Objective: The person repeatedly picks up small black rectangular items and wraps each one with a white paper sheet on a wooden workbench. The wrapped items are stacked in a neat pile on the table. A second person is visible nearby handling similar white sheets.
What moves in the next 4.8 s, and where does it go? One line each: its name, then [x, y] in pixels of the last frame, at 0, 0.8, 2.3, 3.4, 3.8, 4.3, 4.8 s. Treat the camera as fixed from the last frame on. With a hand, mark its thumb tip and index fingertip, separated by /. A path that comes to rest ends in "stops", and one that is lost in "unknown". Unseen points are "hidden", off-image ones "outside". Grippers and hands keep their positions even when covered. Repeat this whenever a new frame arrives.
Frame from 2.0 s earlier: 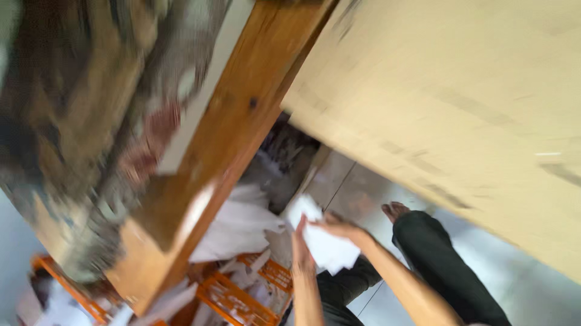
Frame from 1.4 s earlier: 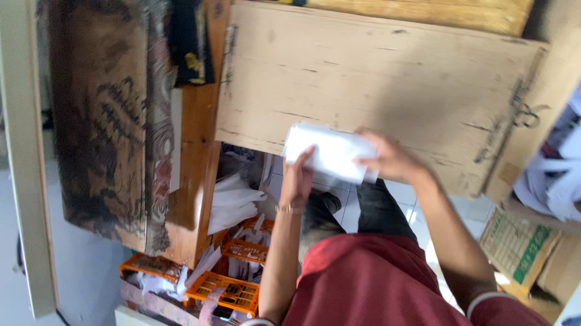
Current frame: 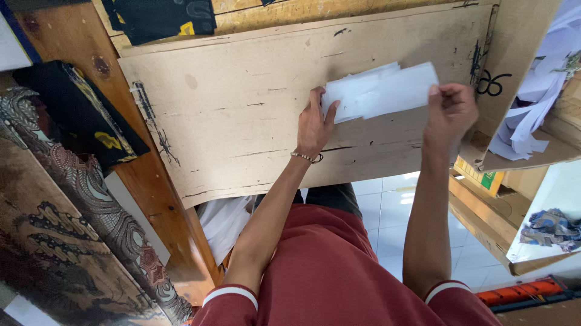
large stack of white sheets: [363, 92] [363, 99] [368, 181] [353, 186] [352, 185] [349, 176] [353, 160]
notched white sheet: [407, 87] [439, 83] [423, 103] stops
left hand: [336, 102]/[322, 90] [346, 112]/[338, 97] [323, 183]/[325, 161] [319, 168]/[344, 152] [340, 182]/[350, 168] [327, 172]/[335, 154] [337, 170]/[340, 153]
right hand: [432, 88]/[438, 93] [462, 102]/[471, 98] [443, 180]/[405, 154] [358, 233]/[352, 233] [363, 275]/[369, 235] [377, 196]/[383, 176] [357, 192]/[368, 173]

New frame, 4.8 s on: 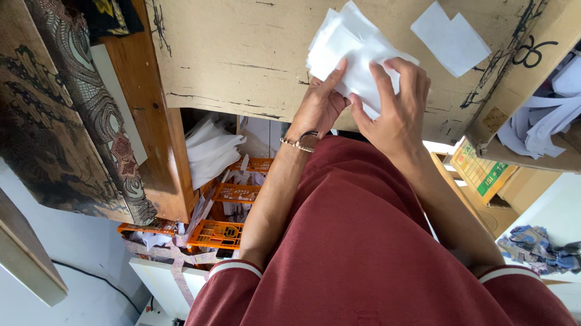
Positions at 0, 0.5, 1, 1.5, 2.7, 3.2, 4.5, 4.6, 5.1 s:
large stack of white sheets: [359, 56] [352, 53] [352, 54] [353, 57] [389, 59] [391, 62] [424, 61] [432, 60] [460, 46]
small stack of notched white sheets: hidden hidden hidden hidden hidden hidden [337, 63] [332, 64] [299, 58]
left hand: [338, 67]/[346, 54] [338, 85]/[349, 68] [343, 76]/[351, 64] [353, 81]/[358, 73] [342, 70]/[361, 63] [337, 65]/[358, 65] [309, 62]/[326, 56] [297, 65]/[313, 57] [298, 65]/[277, 53]
right hand: [353, 97]/[371, 68] [377, 79]/[378, 64] [363, 94]/[378, 62] [360, 85]/[378, 57] [372, 83]/[387, 61] [389, 82]/[390, 72] [422, 60]/[424, 57] [441, 58]/[453, 45] [470, 48]/[492, 26]

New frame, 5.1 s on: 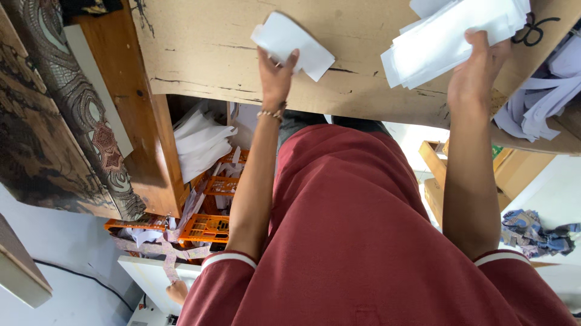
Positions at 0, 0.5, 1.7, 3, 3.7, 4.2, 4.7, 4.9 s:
small stack of notched white sheets: [293, 45] [359, 61] [372, 12] [384, 21] stops
left hand: [294, 51]/[272, 37] [356, 68]/[376, 39] outside outside outside outside outside outside
right hand: [469, 39]/[491, 17] [417, 50]/[437, 13] outside unknown

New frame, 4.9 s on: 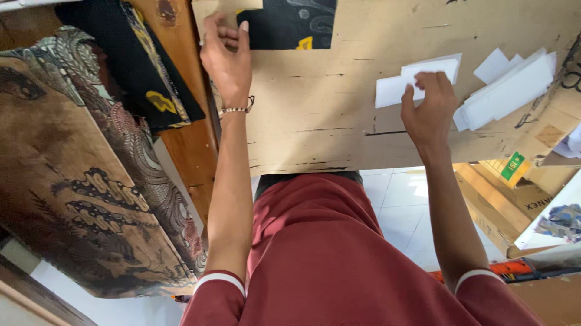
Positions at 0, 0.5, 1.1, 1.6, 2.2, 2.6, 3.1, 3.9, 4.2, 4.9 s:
thin notched white sheet: hidden hidden [470, 88] [459, 98] [397, 89] [234, 57] [216, 22] [157, 37] stops
left hand: [245, 24]/[226, 14] [308, 89]/[297, 80] [366, 107]/[360, 89] [414, 103]/[409, 75] [361, 93]/[364, 89] [249, 59]/[259, 56] [228, 26]/[222, 29] [235, 50]/[218, 42] [232, 72]/[213, 64] outside
right hand: [406, 86]/[414, 75] [424, 89]/[427, 88] [438, 92]/[439, 81] [439, 97]/[442, 86] [375, 97]/[388, 83] [301, 63]/[306, 54] [305, 15]/[316, 25] unknown

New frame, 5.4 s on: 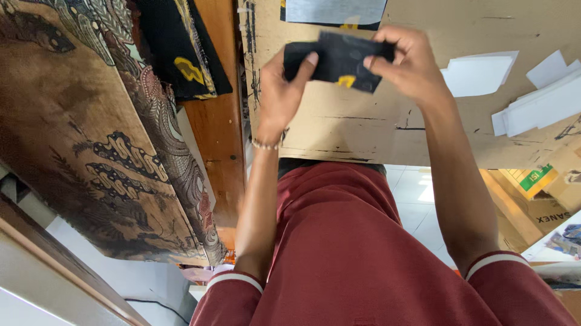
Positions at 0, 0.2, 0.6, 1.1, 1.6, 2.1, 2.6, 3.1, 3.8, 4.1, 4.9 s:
black patterned fabric piece: [338, 61] [343, 34] [333, 18] stops
thin notched white sheet: hidden hidden hidden hidden hidden [542, 117] [439, 128] [365, 56] [333, 24] [328, 28] [328, 28]
left hand: [316, 57]/[317, 51] [304, 32]/[302, 21] [296, 11]/[286, 14] [295, 35]/[270, 25] [377, 85]/[365, 68] [465, 150]/[451, 95] [400, 107]/[402, 106] [325, 50]/[326, 45] [295, 21]/[275, 14] [291, 52]/[271, 43] [308, 43]/[282, 27]
right hand: [365, 62]/[372, 54] [376, 29]/[389, 26] outside/[388, 14] [455, 75]/[468, 69] [486, 93]/[491, 91] [523, 115]/[522, 115] [434, 123]/[453, 89] [393, 48]/[403, 47] [377, 5]/[389, 9] unknown

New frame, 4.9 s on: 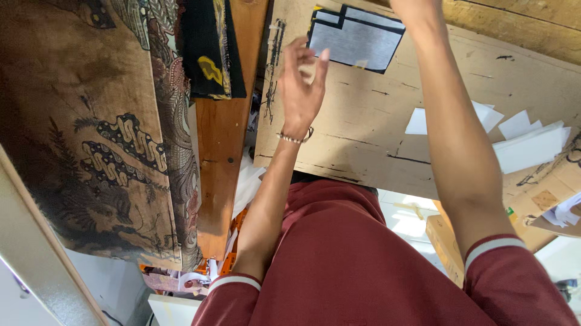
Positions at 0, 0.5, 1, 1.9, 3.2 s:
black patterned fabric piece: hidden [378, 74] [343, 90] [347, 50] [347, 50]
left hand: [329, 55]/[306, 39] [390, 82]/[383, 38] [331, 81]/[324, 60] [312, 43]/[297, 32] [432, 151]/[427, 115]

